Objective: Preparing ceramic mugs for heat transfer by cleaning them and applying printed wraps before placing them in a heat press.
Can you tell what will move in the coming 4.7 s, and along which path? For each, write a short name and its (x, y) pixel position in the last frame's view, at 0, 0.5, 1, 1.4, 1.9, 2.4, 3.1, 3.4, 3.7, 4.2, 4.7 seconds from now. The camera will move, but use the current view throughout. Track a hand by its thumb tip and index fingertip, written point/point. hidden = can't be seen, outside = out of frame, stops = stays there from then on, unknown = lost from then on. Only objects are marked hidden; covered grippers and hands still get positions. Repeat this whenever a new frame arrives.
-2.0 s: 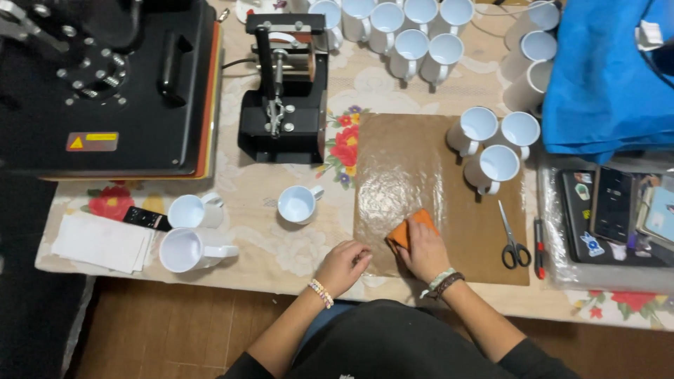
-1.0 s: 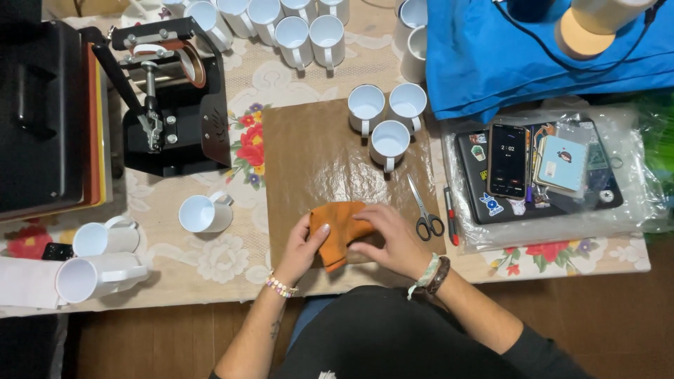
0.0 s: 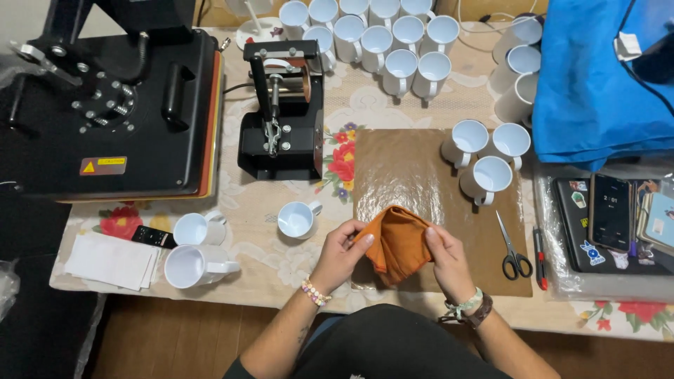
orange cloth: (397, 244) (384, 229) (381, 229) (382, 237) (379, 242) (382, 247) (376, 246) (374, 248) (377, 258) (389, 230) (393, 230)
left hand: (374, 237)/(374, 233) (403, 248)/(384, 237) (401, 270)/(373, 233) (352, 236)/(354, 229) (334, 234)/(316, 229) (343, 250)/(355, 241) (346, 241)/(347, 237) (344, 239)/(342, 235) (343, 237)/(337, 234) (345, 231)/(341, 229) (356, 203)/(356, 174)
right hand: (430, 230)/(418, 220) (404, 241)/(386, 223) (395, 249)/(382, 221) (414, 228)/(400, 221) (440, 219)/(425, 216) (436, 228)/(418, 228) (415, 250)/(413, 243) (417, 268)/(410, 266) (419, 241)/(427, 236) (435, 229)/(441, 225) (431, 192)/(442, 163)

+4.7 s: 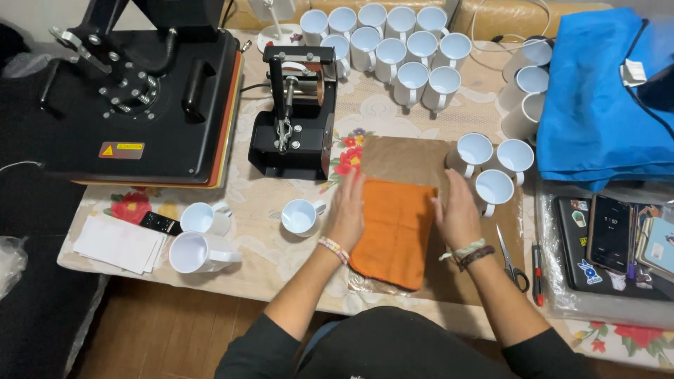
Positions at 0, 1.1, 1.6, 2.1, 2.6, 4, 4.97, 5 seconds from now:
orange cloth: (394, 232) (390, 230) (382, 264) (379, 245) (413, 243) (371, 240) (427, 250) (420, 251)
left hand: (360, 202)/(362, 175) (391, 267)/(384, 235) (368, 255)/(370, 245) (350, 238)/(355, 240) (404, 248)/(407, 240) (383, 267)/(390, 236) (222, 260)/(130, 268) (223, 262)/(132, 268)
right hand: (434, 199)/(447, 170) (409, 224)/(417, 217) (403, 256)/(393, 243) (425, 241)/(409, 244) (415, 259)/(408, 246) (393, 246)/(381, 230) (428, 214)/(429, 213) (423, 214)/(428, 211)

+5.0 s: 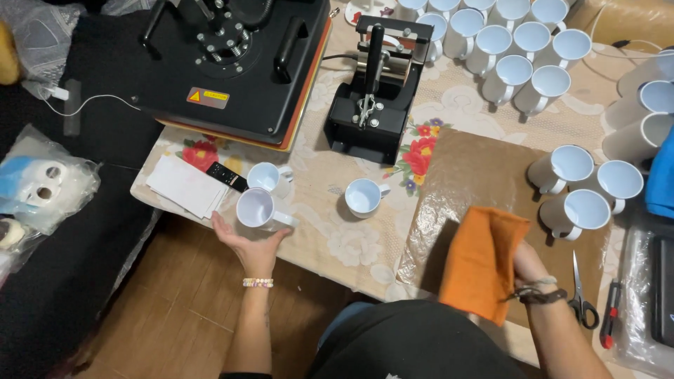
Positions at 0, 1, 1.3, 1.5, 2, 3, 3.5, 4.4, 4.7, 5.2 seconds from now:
orange cloth: (483, 261) (461, 261) (490, 246) (490, 246) (490, 246) (490, 246) (490, 246) (469, 251) (627, 291) outside
tall white stein mug: (260, 210) (281, 233) (369, 210) (406, 214) (417, 244) (390, 240) (276, 227) (278, 210) stops
left hand: (290, 228)/(212, 216) (310, 247)/(261, 211) (387, 247)/(348, 184) (426, 249)/(389, 186) (420, 272)/(415, 183) (406, 268)/(387, 201) (300, 238)/(259, 217) (333, 257)/(292, 238) (455, 286)/(431, 248) (586, 316)/(580, 308)
right hand: (497, 224)/(500, 222) (468, 226)/(474, 208) (411, 271)/(420, 239) (429, 264)/(436, 249) (484, 240)/(469, 264) (435, 282)/(436, 260) (445, 260)/(462, 234) (447, 247)/(449, 231) (486, 250)/(480, 248) (648, 330)/(597, 301)

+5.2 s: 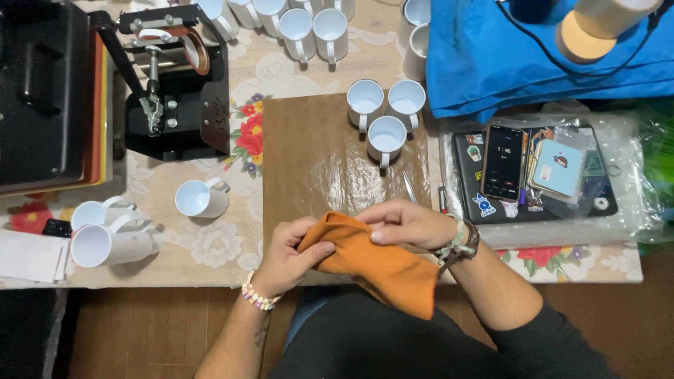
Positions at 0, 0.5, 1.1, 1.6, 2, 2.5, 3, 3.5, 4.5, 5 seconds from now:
orange cloth: (369, 261) (187, 286) outside outside outside outside outside outside outside outside
left hand: (336, 244)/(333, 239) (281, 245)/(283, 233) (222, 269)/(231, 261) (200, 233)/(198, 223) (156, 204)/(209, 187) (136, 207)/(204, 186) (190, 211)/(197, 186) (193, 233)/(187, 195) (191, 238)/(188, 234) (195, 243)/(190, 241)
right hand: (368, 238)/(340, 228) (323, 230)/(312, 237) (277, 213)/(264, 212) (287, 182)/(283, 173) (178, 230)/(189, 237) (224, 204)/(233, 219) (228, 201)/(229, 194) (205, 219)/(206, 217) (219, 225)/(216, 218) (221, 227)/(214, 223)

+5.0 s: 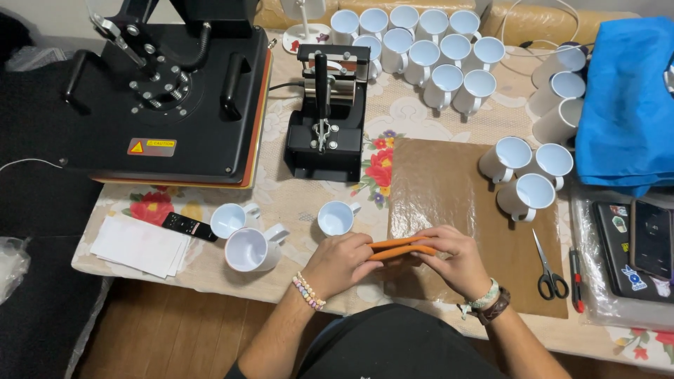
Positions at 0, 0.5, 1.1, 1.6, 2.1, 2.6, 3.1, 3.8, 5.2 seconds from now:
orange cloth: (400, 249) (397, 251) (395, 256) (420, 236) (418, 232) (424, 238) (413, 261) (391, 235) (558, 285)
left hand: (376, 263)/(368, 259) (385, 258)/(390, 251) (409, 272)/(409, 256) (369, 249)/(371, 240) (375, 263)/(371, 258) (372, 247)/(374, 223) (370, 251)/(377, 246) (395, 215)/(402, 224) (619, 329)/(602, 271)
right hand: (414, 252)/(412, 247) (399, 262)/(396, 254) (402, 264)/(404, 259) (462, 219)/(459, 214) (448, 224)/(452, 220) (415, 272)/(412, 265) (441, 267)/(443, 250) (408, 232)/(408, 214) (543, 280)/(528, 262)

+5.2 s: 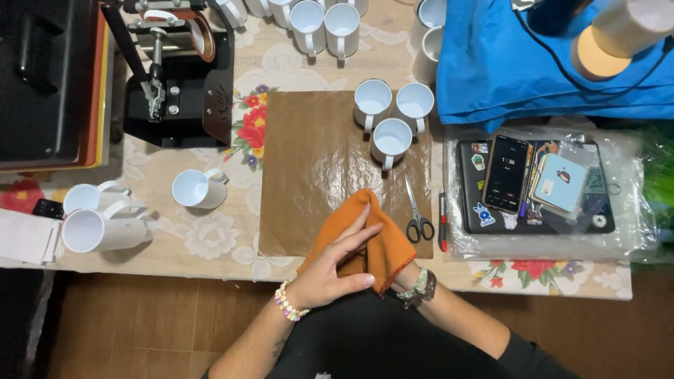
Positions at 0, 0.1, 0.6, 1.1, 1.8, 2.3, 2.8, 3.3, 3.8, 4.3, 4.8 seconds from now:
orange cloth: (364, 240) (365, 230) (302, 203) (234, 77) (125, 16) (188, 36) (271, 139) (283, 188) (304, 152) (303, 190) (254, 188)
white ceramic mug: (174, 34) (174, 34) (174, 34) (174, 34) (168, 29) (222, 40) (281, 122) (315, 152) (333, 113) stops
black-handled mug press lever: (122, 40) (122, 40) (122, 40) (121, 34) (150, 168) (154, 174) (152, 174) (144, 171) (144, 172) (144, 170) (137, 179)
small curled brown sheet: hidden hidden hidden hidden hidden (196, 57) (196, 57) (196, 57) (196, 57) (196, 57) (217, 61)
left hand: (377, 282)/(381, 225) (375, 273)/(377, 214) (166, 88)/(160, 77) (128, 30)/(115, 11) (161, 191)/(161, 182) (159, 198)/(171, 194) (160, 197)/(171, 196) (156, 198)/(165, 194) (154, 199)/(166, 196) (163, 194)/(172, 191) (162, 239)/(164, 235)
right hand: (370, 234)/(364, 218) (373, 223)/(368, 207) (305, 135)/(306, 126) (231, 26)/(241, 22) (175, 39)/(167, 17) (227, 43)/(230, 37) (302, 136)/(314, 127) (312, 183)/(321, 185) (331, 143)/(340, 143) (327, 182)/(334, 167) (246, 81)/(256, 103)

